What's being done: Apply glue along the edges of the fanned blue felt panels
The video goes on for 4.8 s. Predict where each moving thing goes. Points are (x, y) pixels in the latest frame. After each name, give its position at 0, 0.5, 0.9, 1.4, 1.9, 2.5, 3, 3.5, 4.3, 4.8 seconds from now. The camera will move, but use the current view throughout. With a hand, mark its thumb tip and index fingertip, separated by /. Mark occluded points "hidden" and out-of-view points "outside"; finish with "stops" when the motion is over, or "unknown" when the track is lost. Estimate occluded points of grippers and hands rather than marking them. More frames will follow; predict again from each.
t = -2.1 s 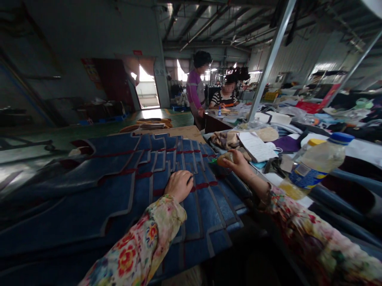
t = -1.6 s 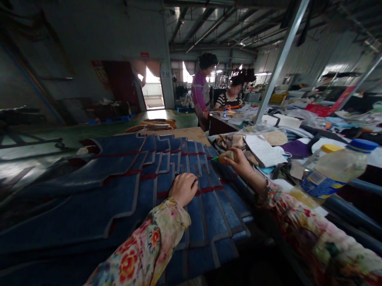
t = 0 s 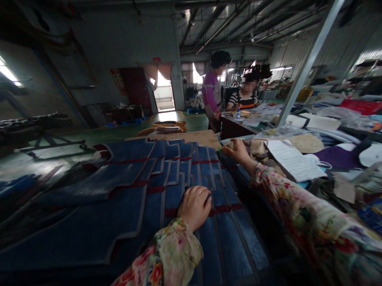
glue squeeze bottle with green nozzle: (227, 148) (235, 152) (247, 159) (253, 161) (256, 165) (267, 173) (262, 171) (273, 180) (279, 187) (285, 192)
right hand: (225, 147)/(229, 141) (234, 151)/(236, 144) (245, 156)/(249, 148) (253, 158)/(254, 151) (255, 160)/(255, 153) (267, 167)/(262, 158) (261, 167)/(258, 157) (272, 174)/(266, 164) (278, 184)/(270, 171) (284, 187)/(275, 174)

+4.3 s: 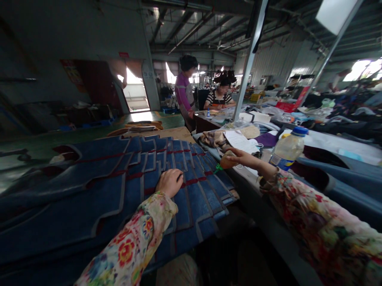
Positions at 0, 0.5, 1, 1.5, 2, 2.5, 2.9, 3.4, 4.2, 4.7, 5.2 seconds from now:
glue squeeze bottle with green nozzle: (228, 160) (231, 163) (239, 168) (245, 173) (246, 175) (236, 169) (239, 172) (230, 166) (227, 163) (221, 158) (213, 151)
right hand: (226, 158)/(223, 151) (229, 159)/(226, 153) (237, 164)/(232, 159) (244, 169)/(238, 163) (246, 172)/(238, 165) (236, 167)/(232, 158) (240, 170)/(234, 161) (230, 163)/(228, 155) (228, 161)/(227, 153) (221, 158)/(221, 149) (212, 150)/(213, 143)

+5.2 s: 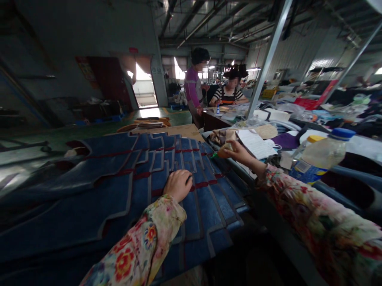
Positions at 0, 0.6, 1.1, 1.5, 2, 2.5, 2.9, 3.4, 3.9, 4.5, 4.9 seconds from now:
glue squeeze bottle with green nozzle: (224, 152) (231, 155) (238, 160) (230, 152) (218, 149) (225, 156) (224, 156) (231, 162) (235, 165) (237, 170) (246, 181)
right hand: (225, 151)/(226, 143) (231, 153)/(229, 146) (237, 158)/(235, 150) (229, 146)/(228, 143) (216, 145)/(217, 140) (223, 151)/(221, 147) (223, 151)/(222, 146) (231, 156)/(228, 151) (236, 158)/(231, 153) (238, 163)/(234, 156) (247, 174)/(239, 165)

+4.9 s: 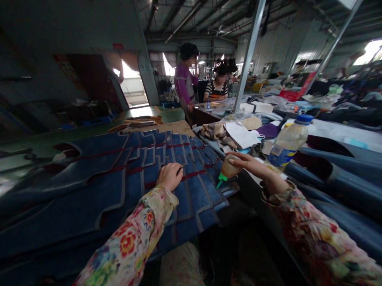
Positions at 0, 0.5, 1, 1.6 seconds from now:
glue squeeze bottle with green nozzle: (230, 168) (235, 171) (244, 178) (243, 182)
right hand: (230, 161)/(225, 154) (236, 164)/(231, 156) (245, 173)/(239, 162) (248, 178)/(241, 167)

